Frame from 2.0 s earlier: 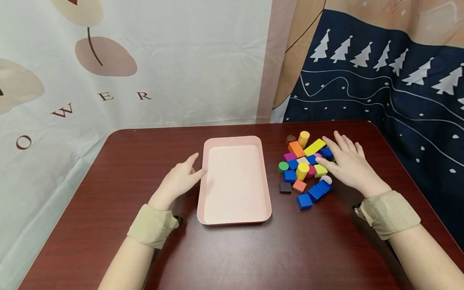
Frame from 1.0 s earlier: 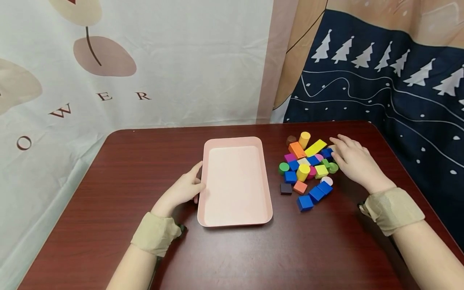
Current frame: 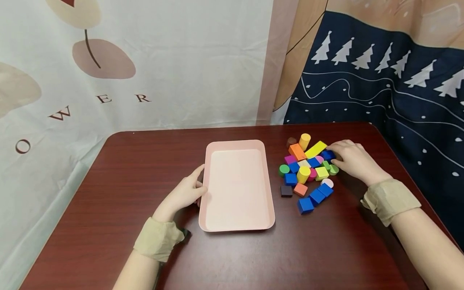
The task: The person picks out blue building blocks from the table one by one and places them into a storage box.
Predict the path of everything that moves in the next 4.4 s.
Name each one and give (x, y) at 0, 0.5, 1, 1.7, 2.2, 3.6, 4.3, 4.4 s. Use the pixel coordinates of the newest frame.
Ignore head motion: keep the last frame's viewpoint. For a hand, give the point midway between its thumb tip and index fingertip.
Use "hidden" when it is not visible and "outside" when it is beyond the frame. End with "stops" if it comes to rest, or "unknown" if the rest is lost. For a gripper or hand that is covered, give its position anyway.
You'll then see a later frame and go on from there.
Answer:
blue cube block: (328, 155) (328, 155) (328, 156) (328, 154) (328, 152) (291, 139) (259, 143) (255, 144)
right hand: (324, 156) (322, 156) (322, 157) (324, 154) (323, 152) (285, 139) (251, 143) (247, 144)

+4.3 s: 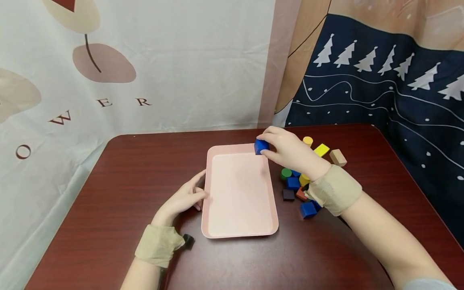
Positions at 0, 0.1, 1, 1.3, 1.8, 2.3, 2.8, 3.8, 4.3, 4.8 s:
blue cube block: (261, 147) (257, 148) (234, 154) (229, 156) (225, 162) stops
right hand: (253, 147) (249, 148) (224, 156) (219, 157) (215, 163) (216, 165) (215, 165) (218, 161) (229, 153) (254, 149)

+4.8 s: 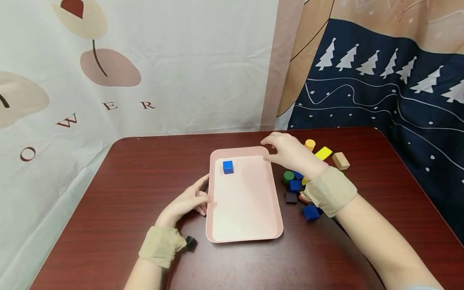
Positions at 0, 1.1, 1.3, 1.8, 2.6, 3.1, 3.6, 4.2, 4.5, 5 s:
blue cube block: (295, 186) (295, 186) (295, 186) (295, 186) (294, 185) (294, 185) (293, 185) (290, 180) (287, 176) (275, 167)
right hand: (256, 151) (281, 174) (283, 180) (285, 186) (285, 187) (285, 187) (284, 185) (282, 179) (279, 175) (266, 166)

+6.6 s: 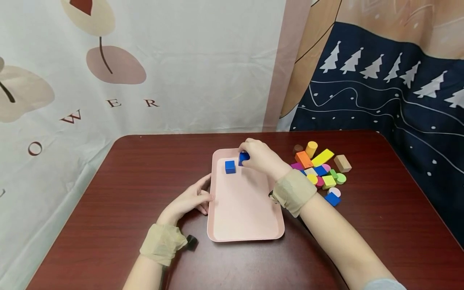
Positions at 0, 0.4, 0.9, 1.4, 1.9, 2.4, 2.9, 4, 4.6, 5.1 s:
right hand: (233, 158) (233, 159) (233, 162) (234, 163) (233, 163) (234, 162) (237, 157) (257, 148) (283, 146) (299, 151)

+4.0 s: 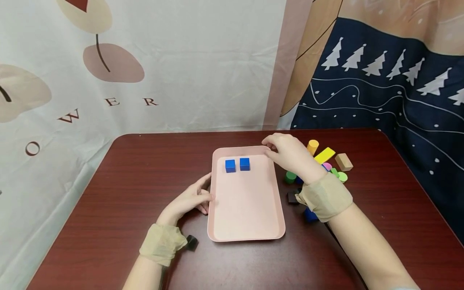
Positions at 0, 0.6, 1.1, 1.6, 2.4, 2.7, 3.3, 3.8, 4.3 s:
right hand: (257, 148) (283, 145) (300, 150) (310, 158) (312, 167) stops

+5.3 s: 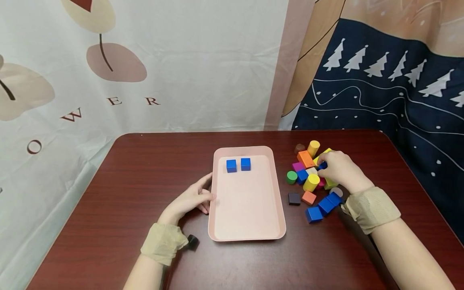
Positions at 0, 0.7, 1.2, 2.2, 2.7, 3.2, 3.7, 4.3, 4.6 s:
blue cube block: (323, 166) (320, 157) (306, 154) (269, 155) (253, 160) (239, 167) (232, 175) (230, 180) (230, 182)
right hand: (312, 168) (309, 158) (295, 153) (258, 157) (242, 163) (228, 169) (221, 177) (218, 180) (218, 181)

